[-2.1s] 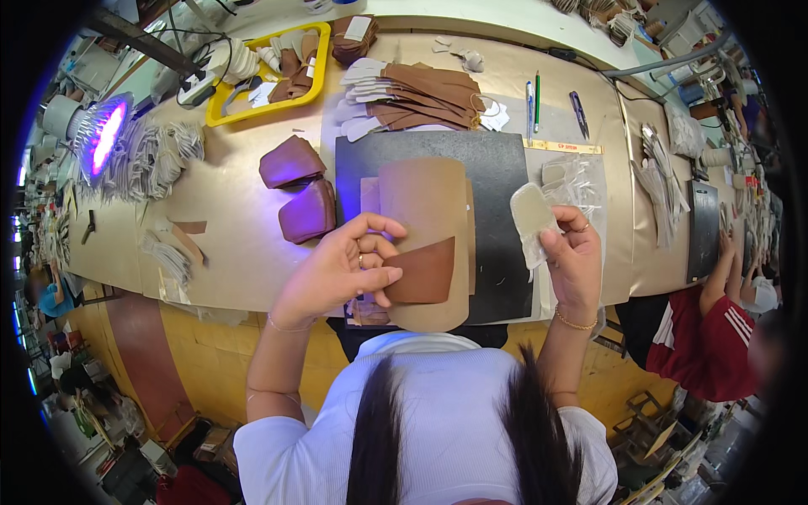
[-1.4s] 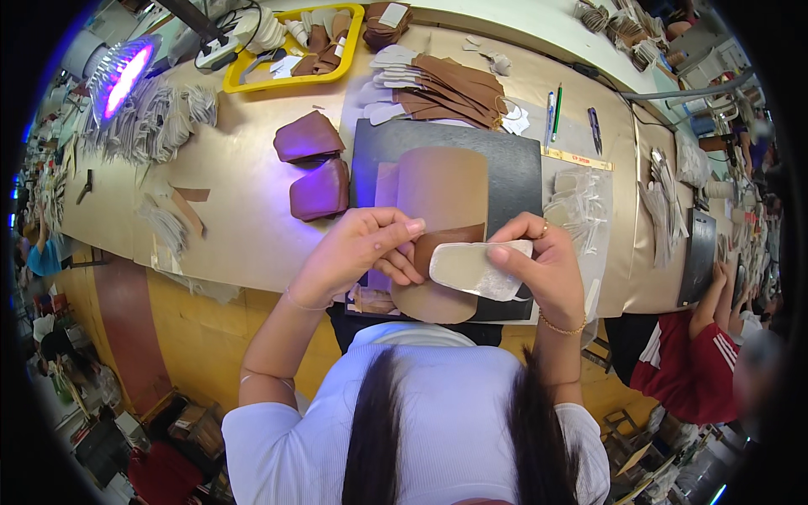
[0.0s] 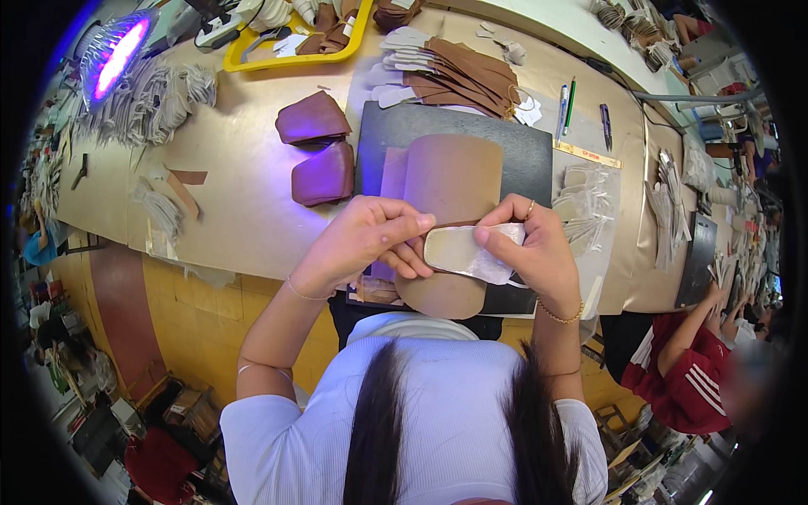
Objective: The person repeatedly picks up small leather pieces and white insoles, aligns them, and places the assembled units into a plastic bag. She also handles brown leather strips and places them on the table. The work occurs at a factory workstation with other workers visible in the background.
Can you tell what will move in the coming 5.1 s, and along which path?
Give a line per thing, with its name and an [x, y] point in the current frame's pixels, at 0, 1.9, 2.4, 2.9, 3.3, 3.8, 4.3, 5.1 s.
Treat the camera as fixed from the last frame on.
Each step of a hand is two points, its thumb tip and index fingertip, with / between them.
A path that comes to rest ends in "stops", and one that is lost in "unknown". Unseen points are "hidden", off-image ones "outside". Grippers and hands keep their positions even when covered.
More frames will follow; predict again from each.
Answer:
brown leather piece: [447, 230] [463, 226] [463, 229] [465, 238] [456, 235] stops
white insole with clear film: [471, 251] [462, 247] [464, 251] [484, 269] [476, 308] [492, 280] [488, 277] [480, 275]
left hand: [426, 216]/[426, 235] [421, 239]/[415, 237] [424, 238]/[421, 237] [430, 222]/[430, 229] [447, 227]/[437, 225] [416, 214]/[399, 206] unknown
right hand: [478, 234]/[484, 231] [485, 236]/[505, 192] [486, 245]/[494, 225] [504, 289]/[514, 277] [490, 322]/[504, 304] [512, 296]/[527, 275] [507, 289]/[520, 274] [502, 290]/[517, 269]

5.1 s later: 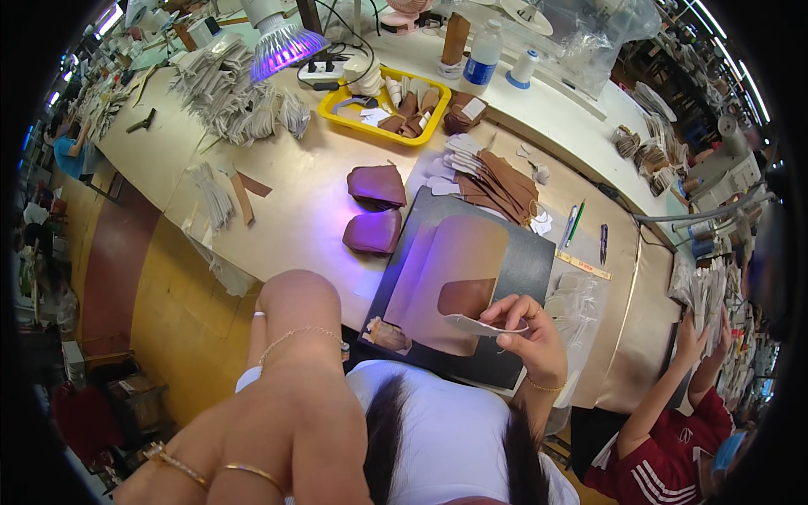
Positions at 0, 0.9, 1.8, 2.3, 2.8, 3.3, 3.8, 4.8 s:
right hand: [498, 340]/[511, 327] [507, 350]/[518, 342] [504, 349]/[515, 344] [498, 349]/[510, 342] stops

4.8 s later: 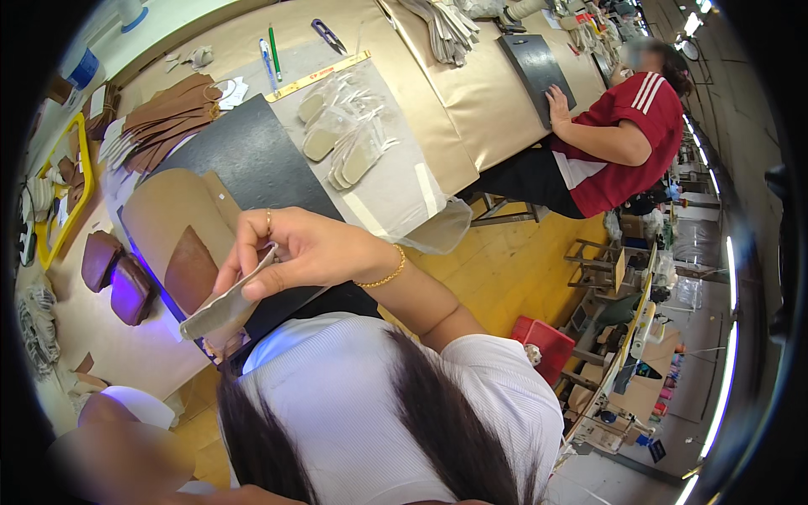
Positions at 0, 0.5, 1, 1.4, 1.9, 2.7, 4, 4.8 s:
white insole with clear film: [229, 300] [217, 298] [215, 295] [218, 289] [205, 276] [212, 272] [163, 287] hidden
right hand: [250, 300]/[252, 269] [229, 281]/[233, 256] [225, 283]/[232, 257] [234, 275]/[237, 253] [218, 264]/[222, 245] [226, 255]/[229, 237] [188, 274]/[193, 243] [213, 292]/[213, 284]

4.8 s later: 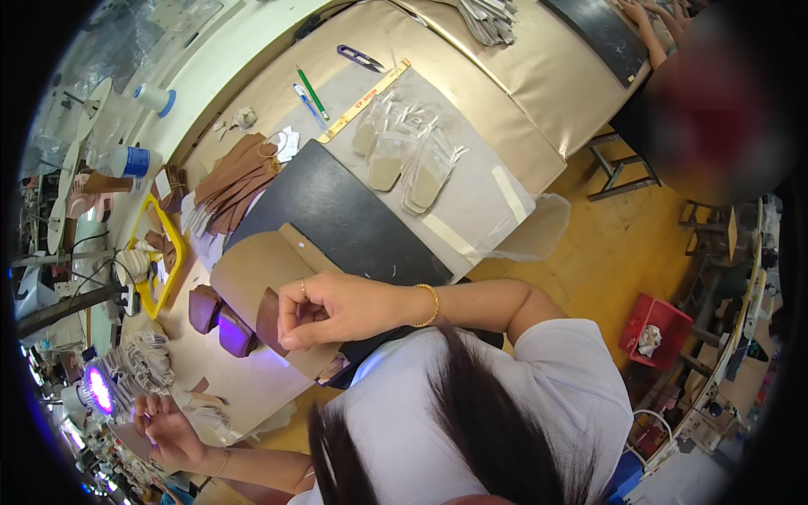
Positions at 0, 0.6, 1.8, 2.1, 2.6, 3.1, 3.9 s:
white insole with clear film: [133, 437] [141, 459] [173, 421] [192, 456] [211, 463] [208, 493] hidden
left hand: [140, 431]/[145, 426] [154, 462]/[154, 450] [181, 466]/[171, 447] [196, 481]/[194, 471] [222, 475]/[218, 470] [221, 495]/[221, 492] [204, 466]/[205, 471]
right hand: [290, 348]/[293, 338] [288, 353]/[295, 345] [274, 336]/[282, 322] [247, 336]/[256, 317] [256, 404]/[249, 394] [279, 416]/[275, 408] [270, 413]/[269, 400]

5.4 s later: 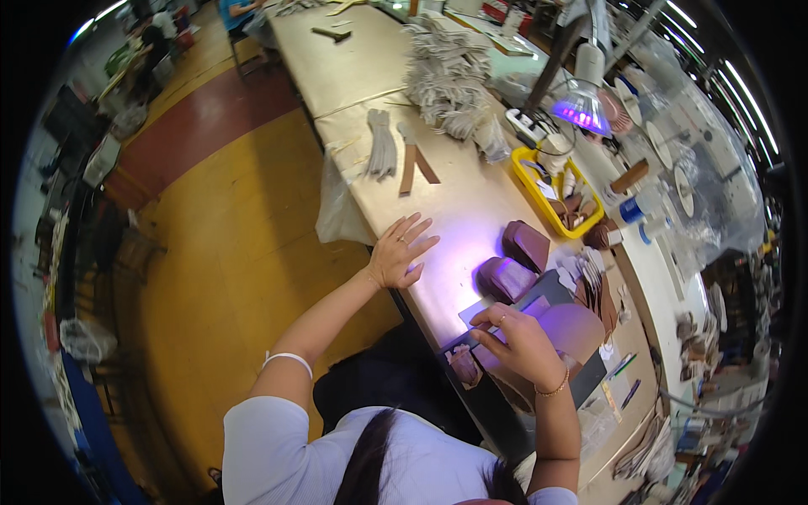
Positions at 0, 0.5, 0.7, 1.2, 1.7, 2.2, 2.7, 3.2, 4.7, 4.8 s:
white insole with clear film: hidden hidden hidden hidden hidden [564, 444] [564, 444] [564, 445] [636, 457] [634, 444]
left hand: [421, 267]/[437, 239] [422, 267]/[431, 242] [421, 268]/[430, 244] [418, 266]/[428, 246] [410, 259]/[416, 239] [483, 246]/[490, 224] [496, 271]/[501, 254] [515, 286]/[523, 273] [532, 355]/[537, 341] [533, 351]/[538, 337]
right hand: [475, 336]/[479, 326] [470, 352]/[474, 340] [475, 346]/[477, 334] [479, 340]/[482, 330] [582, 391]/[585, 379] [584, 462]/[593, 456] [567, 456]/[579, 450] [562, 465]/[572, 463] [636, 471]/[635, 472] [635, 457]/[634, 457]

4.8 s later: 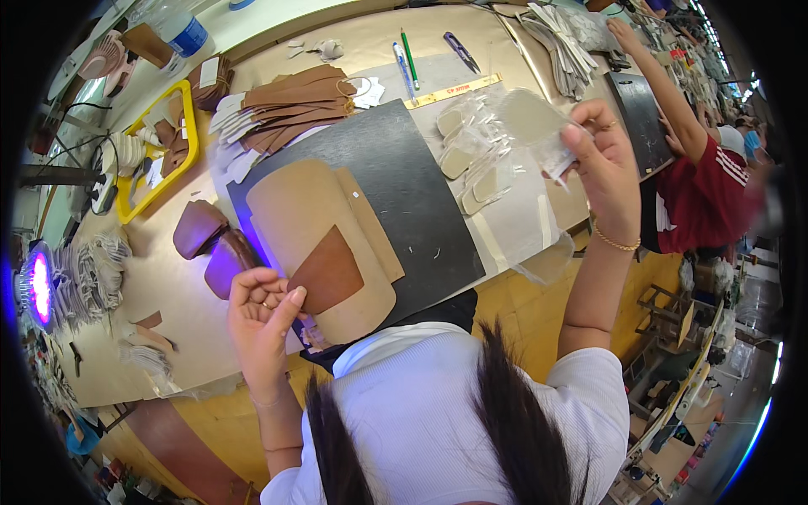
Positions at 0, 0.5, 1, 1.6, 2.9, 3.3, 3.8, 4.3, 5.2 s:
brown leather piece: [324, 273] [321, 268] [329, 270] [329, 282] [327, 254] [329, 251] [328, 256] [300, 219] [248, 144]
white insole with clear film: [539, 129] [497, 119] [363, 197] [339, 245] [346, 268] [340, 268] [346, 270] [347, 244] [255, 126]
left hand: [297, 292]/[281, 278] [288, 279]/[281, 263] [293, 271]/[296, 272] [278, 262]/[302, 274] [307, 277]/[311, 274] [304, 283]/[302, 281] [302, 286]/[299, 285] [301, 291]/[299, 288] [210, 154]/[218, 152]
right hand: [566, 129]/[566, 121] [526, 125]/[528, 102] [388, 179]/[392, 155] [354, 214]/[357, 202] [352, 241]/[356, 230] [347, 239]/[345, 211] [345, 280]/[320, 232] [342, 352]/[287, 275] [452, 181]/[445, 138]

